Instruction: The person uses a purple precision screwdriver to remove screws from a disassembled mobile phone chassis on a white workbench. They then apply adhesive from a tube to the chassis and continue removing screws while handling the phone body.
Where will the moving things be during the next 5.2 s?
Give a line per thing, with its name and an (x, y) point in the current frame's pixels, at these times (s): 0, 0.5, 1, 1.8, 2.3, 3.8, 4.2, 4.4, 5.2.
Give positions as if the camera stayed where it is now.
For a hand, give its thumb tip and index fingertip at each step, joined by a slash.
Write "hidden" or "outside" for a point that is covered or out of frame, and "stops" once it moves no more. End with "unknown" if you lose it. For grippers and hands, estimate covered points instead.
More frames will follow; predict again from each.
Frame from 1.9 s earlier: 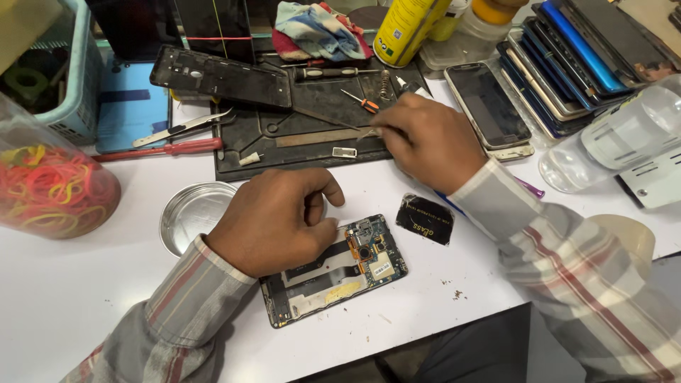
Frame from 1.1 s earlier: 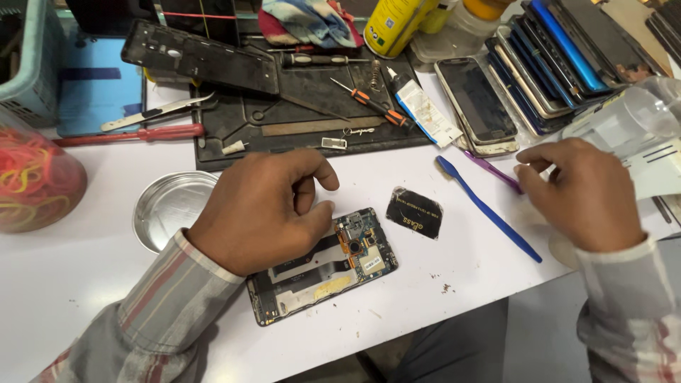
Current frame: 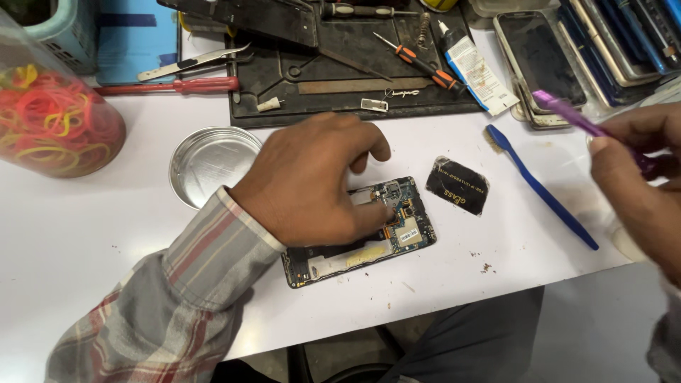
purple precision screwdriver: (594, 130) (481, 64) (463, 97) (457, 93) (462, 92) (479, 82) (481, 85) (485, 87) (490, 109)
disassembled phone chassis: (360, 233) (351, 204) (347, 208) (349, 210) (362, 224) (379, 200) (371, 191) stops
left hand: (376, 216)/(374, 161) (373, 244)/(370, 146) (345, 207)/(358, 138) (334, 193)/(345, 144) (334, 197)/(325, 166) (347, 237)/(356, 143) (347, 243)/(346, 142) (346, 243)/(350, 148) (343, 241)/(346, 144)
right hand: (602, 150)/(616, 139) (480, 58)/(487, 66) (464, 110)/(474, 107) (464, 102)/(469, 107) (478, 87)/(475, 101) (483, 82)/(476, 102) (490, 85)/(481, 102) (487, 87)/(490, 101) (481, 113)/(506, 112)

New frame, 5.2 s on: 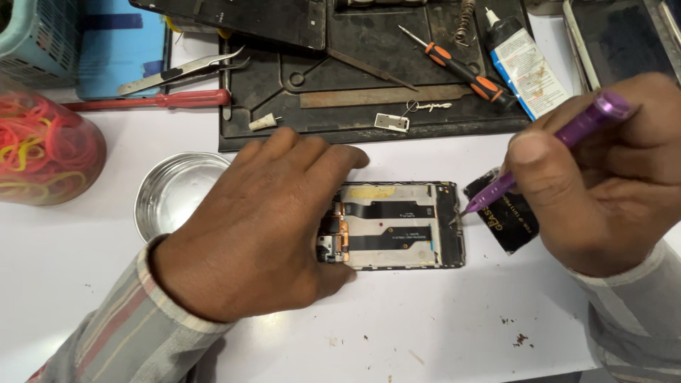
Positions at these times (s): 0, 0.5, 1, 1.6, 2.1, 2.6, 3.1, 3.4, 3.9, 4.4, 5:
purple precision screwdriver: (543, 157) (521, 183) (500, 192) (483, 185) (496, 174) (499, 182) (482, 190) (480, 187) (475, 190) (464, 183) (457, 177)
disassembled phone chassis: (375, 226) (361, 213) (362, 212) (388, 221) (348, 195) (352, 194) (349, 195) stops
left hand: (343, 278)/(353, 164) (331, 261)/(331, 145) (334, 258)/(337, 146) (367, 270)/(370, 157) (341, 242)/(336, 147) (373, 247)/(356, 166) (369, 245)/(355, 160) (369, 244)/(354, 158) (368, 245)/(354, 158) (364, 243)/(354, 157) (366, 238)/(368, 150)
right hand: (532, 137)/(568, 136) (503, 169)/(543, 159) (480, 178)/(505, 146) (453, 215)/(474, 182) (482, 186)/(489, 161) (486, 203)/(484, 179) (477, 208)/(461, 187) (464, 201)/(454, 192) (467, 198)/(468, 183) (464, 212)/(442, 191) (454, 188)/(434, 178)

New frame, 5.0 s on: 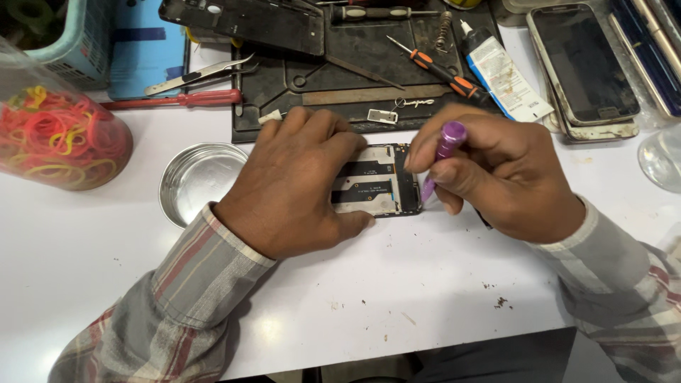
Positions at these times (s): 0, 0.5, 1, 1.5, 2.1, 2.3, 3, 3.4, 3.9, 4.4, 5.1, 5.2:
purple precision screwdriver: (439, 162) (461, 164) (411, 229) (497, 155) (492, 164) (499, 165) (495, 162) (493, 159) (483, 171) (489, 164) (486, 172) (482, 175)
left hand: (363, 223)/(363, 144) (397, 226)/(416, 186) (449, 205)/(436, 199) (418, 196)/(433, 164) (394, 199)/(428, 147) stops
right hand: (438, 170)/(420, 164) (448, 176)/(452, 165) (448, 170)/(443, 155) (480, 172)/(481, 151) (481, 182)/(494, 159) (489, 181)/(498, 162) (503, 162)/(549, 151) (490, 164)/(519, 150) (487, 172)/(525, 155) (489, 189)/(496, 156) (490, 172)/(525, 157) (490, 179)/(522, 158)

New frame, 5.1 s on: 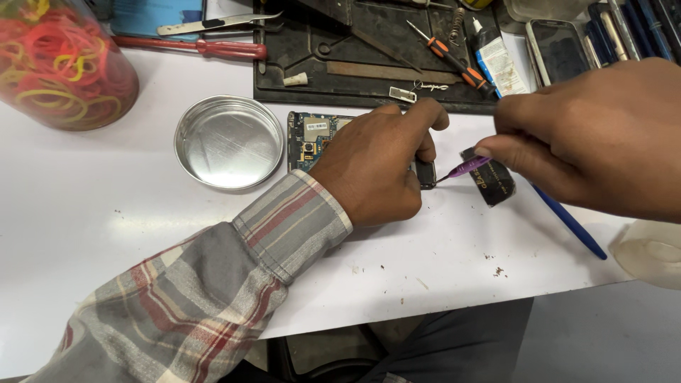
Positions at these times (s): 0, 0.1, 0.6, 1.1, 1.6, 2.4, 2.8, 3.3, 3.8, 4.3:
right hand: (490, 158)/(520, 148) (489, 165)/(517, 149) (496, 170)/(498, 146) (489, 156)/(518, 149) (492, 162)/(487, 146) (477, 175)/(479, 150) (481, 174)/(490, 132) (481, 173)/(476, 154) (484, 164)/(479, 120) (490, 176)/(477, 150)

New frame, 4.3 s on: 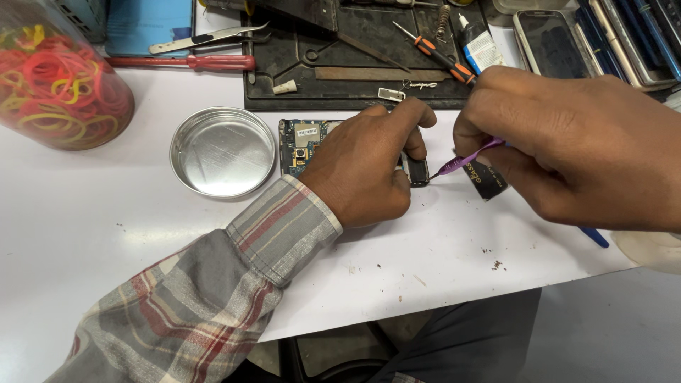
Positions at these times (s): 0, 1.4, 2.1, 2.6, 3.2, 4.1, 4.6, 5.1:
purple precision screwdriver: (481, 149) (477, 128) (462, 133) (462, 139) (445, 148) (445, 137) (454, 139) (440, 139)
left hand: (390, 177)/(425, 128) (373, 174)/(416, 117) (368, 175)/(414, 117) (376, 172)/(417, 122) (384, 188)/(410, 158) (430, 188)/(432, 168) (424, 185)/(415, 175) (425, 183)/(425, 166)
right hand: (484, 169)/(470, 144) (491, 111)/(503, 105) (469, 115)/(483, 107) (441, 140)/(481, 120) (432, 165)/(421, 145) (459, 137)/(437, 128) (440, 150)/(454, 120) (455, 138)/(423, 127)

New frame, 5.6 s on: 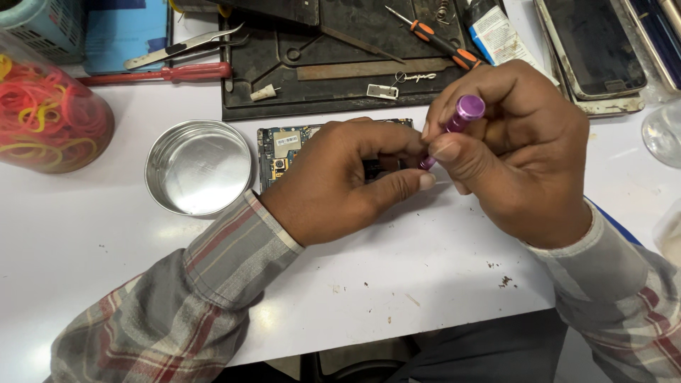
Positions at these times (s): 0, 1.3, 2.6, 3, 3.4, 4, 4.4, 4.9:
left hand: (427, 187)/(428, 169) (426, 185)/(428, 170) (427, 184)/(431, 160) (426, 185)/(432, 162) (425, 184)/(425, 170) (425, 186)/(426, 168) (375, 175)/(416, 140) (377, 195)/(389, 103)
right hand: (444, 138)/(457, 120) (456, 142)/(426, 112) (460, 129)/(425, 114) (443, 139)/(449, 114) (448, 135)/(440, 98) (436, 138)/(444, 100) (461, 122)/(428, 118) (474, 111)/(443, 102)

